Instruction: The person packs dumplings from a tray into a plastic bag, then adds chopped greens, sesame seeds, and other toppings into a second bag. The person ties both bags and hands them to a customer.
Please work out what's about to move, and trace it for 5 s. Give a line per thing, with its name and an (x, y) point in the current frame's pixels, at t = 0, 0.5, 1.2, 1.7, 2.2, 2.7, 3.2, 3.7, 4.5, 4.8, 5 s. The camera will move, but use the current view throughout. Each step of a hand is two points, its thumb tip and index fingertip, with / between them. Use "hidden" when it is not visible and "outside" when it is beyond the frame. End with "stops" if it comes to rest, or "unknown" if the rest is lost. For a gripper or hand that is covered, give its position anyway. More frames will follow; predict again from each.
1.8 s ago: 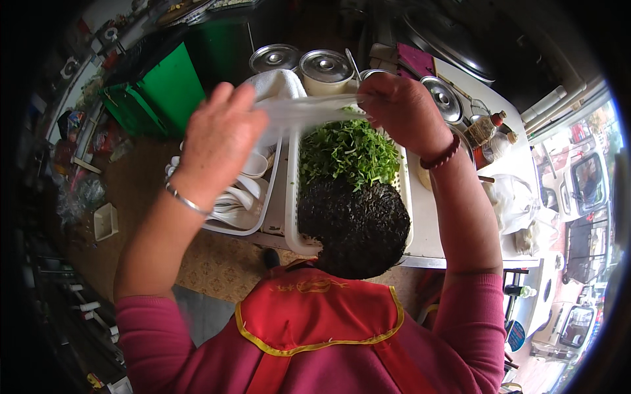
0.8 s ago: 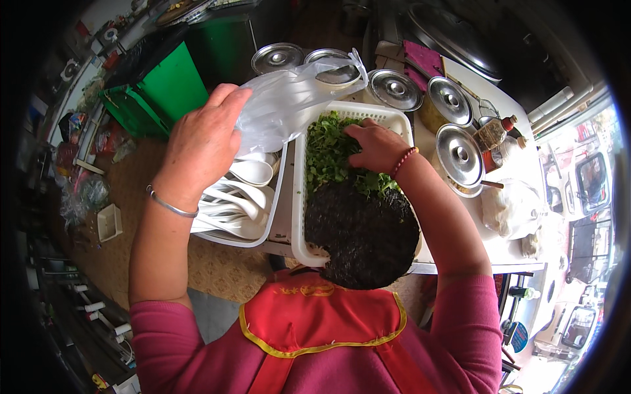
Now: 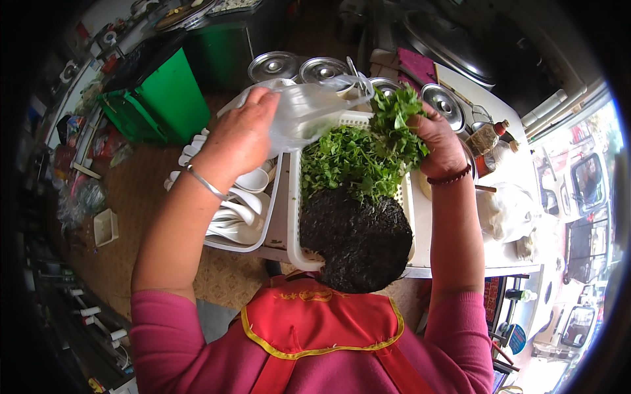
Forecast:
clear plastic bag: (306, 113) (314, 152) (302, 124) (306, 132) (310, 129) (300, 130) (332, 165) (329, 173) (325, 175) (323, 176) (338, 165)
handful of chopped greens: (396, 123) (317, 127) (304, 121) (302, 133) (308, 129) hidden hidden hidden hidden hidden hidden
handful of chopped greens: hidden hidden hidden (355, 134) (382, 113) (327, 121) hidden hidden hidden hidden hidden
left hand: (257, 133)/(274, 97) (316, 149)/(314, 110) (277, 113)/(274, 87) (279, 135)/(287, 107) (289, 143)/(295, 105) (263, 134)/(279, 102) (292, 177)/(310, 162) (294, 181)/(316, 163) (294, 193)/(307, 153) (293, 195)/(305, 153) (293, 198)/(306, 156)
right hand: (401, 117)/(394, 98) (321, 133)/(316, 130) (372, 175)/(368, 161) (357, 144)/(362, 135) (374, 115)/(370, 105) (340, 120)/(340, 108) (366, 173)/(367, 166) (351, 177)/(350, 169) (339, 165)/(340, 159) (347, 172)/(341, 159) (325, 185)/(326, 179)

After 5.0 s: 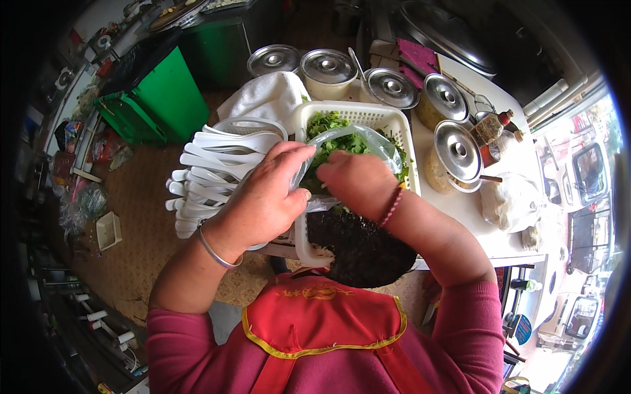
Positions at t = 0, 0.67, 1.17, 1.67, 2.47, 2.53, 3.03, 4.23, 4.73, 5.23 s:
clear plastic bag: (345, 158) (346, 162) (339, 175) stops
round steel lid: (457, 151) (457, 151) (457, 151) (455, 150) (456, 97) (456, 97) (468, 98) (158, 119) (193, 102) (190, 89)
white towel: (264, 98) (264, 98) (264, 98) (264, 98) (264, 98) (264, 98) (264, 98) (231, 108) (212, 97) (192, 77)
left hand: (300, 193)/(312, 150) (296, 189)/(313, 149) (387, 164)/(400, 133) (428, 135)/(418, 139) (420, 90)/(417, 91) (419, 91)/(416, 92) (423, 86)/(422, 87) (168, 133)/(165, 131) (230, 121)/(229, 117) (257, 75)/(254, 83)
right hand: (332, 178)/(332, 173) (402, 125)/(405, 125) (479, 189)/(481, 190) (471, 179)/(467, 176) (451, 213)/(452, 209) (454, 215)/(454, 211) (454, 215)/(455, 210) (274, 126)/(267, 106) (286, 108)/(290, 98) (309, 80)/(313, 81)

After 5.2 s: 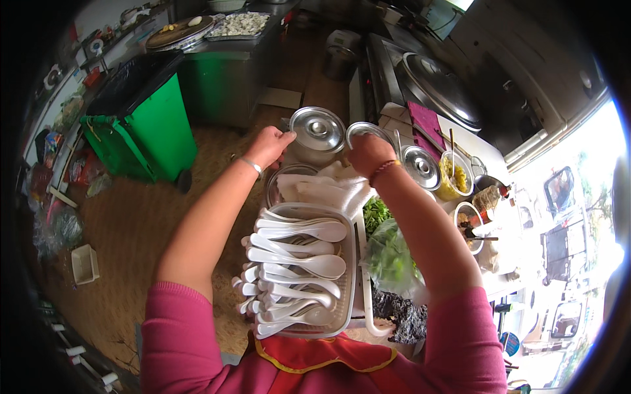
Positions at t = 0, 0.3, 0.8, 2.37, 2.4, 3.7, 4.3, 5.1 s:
clear plastic bag: (392, 258) (392, 258) (392, 258) (392, 258) (392, 258) (409, 248) (406, 252) (406, 252)
round steel lid: (317, 128) (308, 126) (293, 150) hidden hidden hidden hidden hidden
round steel lid: (367, 136) (368, 133) (296, 146) hidden hidden hidden hidden hidden
round steel lid: (421, 166) (421, 166) (421, 166) (459, 169) (463, 171) (321, 177) stops
white towel: (325, 189) (325, 189) (325, 189) (331, 185) (331, 185) (287, 160) stops
long metal spoon: (397, 144) (397, 144) (397, 144) (397, 144) (397, 144) (397, 144) (393, 150) (441, 172)
left hand: (292, 138)/(285, 145) (289, 128)/(285, 130) (275, 147)/(273, 145) (280, 191)/(279, 190) (282, 190)/(281, 188) (387, 270)/(387, 265) (396, 168)/(387, 172) (397, 157)/(395, 157)
right hand: (350, 154)/(350, 154) (363, 149)/(365, 148) (309, 184)/(307, 175) (429, 172)/(430, 169) (434, 169)/(435, 168) (415, 247)/(412, 236) (400, 148)/(403, 140) (450, 167)/(445, 168)

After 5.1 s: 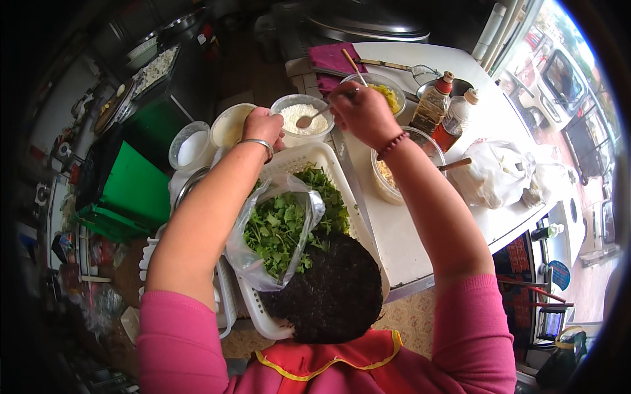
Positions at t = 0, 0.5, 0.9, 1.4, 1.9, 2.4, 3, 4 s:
clear tub of white granules: (301, 120) (282, 120) (237, 202) (206, 206) (221, 205) (212, 207) (223, 210) (152, 203)
long metal spoon: (323, 110) (315, 139) (266, 204) (241, 232) (219, 231) (258, 202) (240, 250) (248, 122)
left hand: (280, 120)/(279, 121) (230, 123)/(234, 110) (180, 210)/(187, 192) (164, 216)/(166, 196) (173, 212)/(179, 191) (170, 210)/(173, 192) (176, 211)/(183, 191) (116, 219)/(120, 202)
right hand: (332, 97)/(332, 101) (358, 108)/(341, 115) (354, 140)/(329, 150) (327, 188)/(318, 189) (283, 211)/(269, 208) (346, 156)/(324, 161) (302, 210)/(287, 210) (264, 104)/(263, 107)

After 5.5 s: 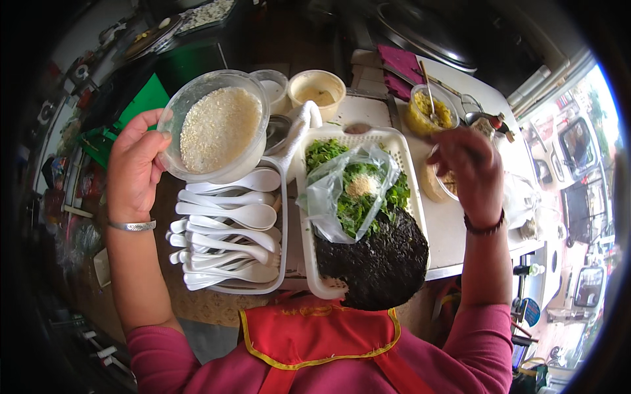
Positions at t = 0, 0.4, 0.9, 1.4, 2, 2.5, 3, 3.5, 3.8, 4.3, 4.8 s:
clear plastic bag: (351, 193) (351, 193) (351, 193) (351, 193) (351, 193) (351, 193) (351, 193) (351, 190) (357, 192) (335, 196) (340, 198)
clear tub of white granules: (215, 126) (159, 151) (178, 127) (338, 65) (384, 97) (375, 108) stops
long metal spoon: (394, 132) (278, 86) (328, 73) (399, 179) (401, 105) (393, 120) stops
handful of yellow pickled vegetables: hidden hidden hidden hidden hidden hidden hidden hidden (435, 118) (363, 184) (345, 195)
left hand: (161, 135)/(168, 116) (121, 167)/(124, 149) (137, 139)/(143, 123) (291, 51)/(292, 47) (364, 85)/(360, 86) (345, 107)/(336, 105) (326, 210)/(296, 171) (317, 211)/(316, 204) (330, 204)/(311, 175) (318, 199)/(316, 179) (313, 203)/(314, 190)
right hand: (440, 141)/(430, 132) (291, 71)/(290, 73) (379, 74)/(368, 74) (440, 190)/(431, 179) (419, 105)/(413, 104) (415, 105)/(416, 95) (412, 109)/(409, 103) (434, 117)/(432, 112) (436, 97)/(435, 93) (366, 176)/(354, 169) (356, 169)/(347, 162)

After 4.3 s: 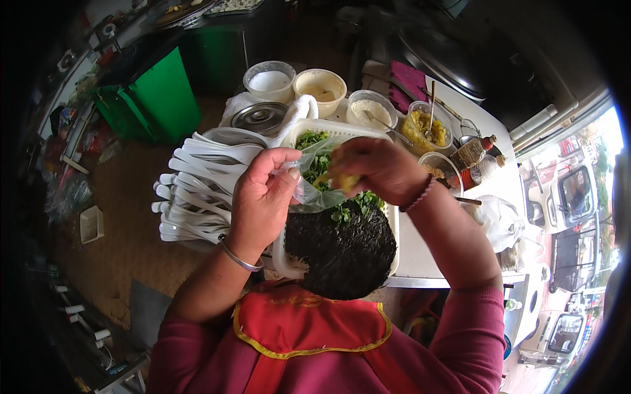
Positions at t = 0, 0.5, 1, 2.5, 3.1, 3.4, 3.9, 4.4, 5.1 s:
clear plastic bag: (314, 177) (319, 180) (326, 175) (315, 180) (334, 173) stops
handful of yellow pickled vegetables: (342, 171) (321, 176) (328, 180) hidden hidden hidden hidden hidden hidden
round sheet of dried seaweed: (342, 250) (342, 250) (342, 250) (342, 250) (338, 238) (336, 231) (340, 225) (346, 258) (346, 258)
small piece of dried seaweed: hidden hidden hidden hidden hidden hidden (319, 255) (364, 235) (380, 244)
left hand: (296, 174)/(298, 157) (290, 176)/(294, 166) (299, 194)/(304, 184) (296, 183)/(301, 172) (316, 292)/(330, 272) (324, 269)/(326, 265) (296, 257)/(307, 251) (356, 241)/(357, 230) (371, 235)/(375, 229)
right hand: (345, 164)/(336, 157) (339, 159)/(333, 152) (354, 181)/(346, 172) (329, 166)/(324, 156) (353, 299)/(346, 262) (347, 276)/(340, 253) (349, 264)/(351, 246) (368, 244)/(372, 233) (438, 175)/(437, 175)

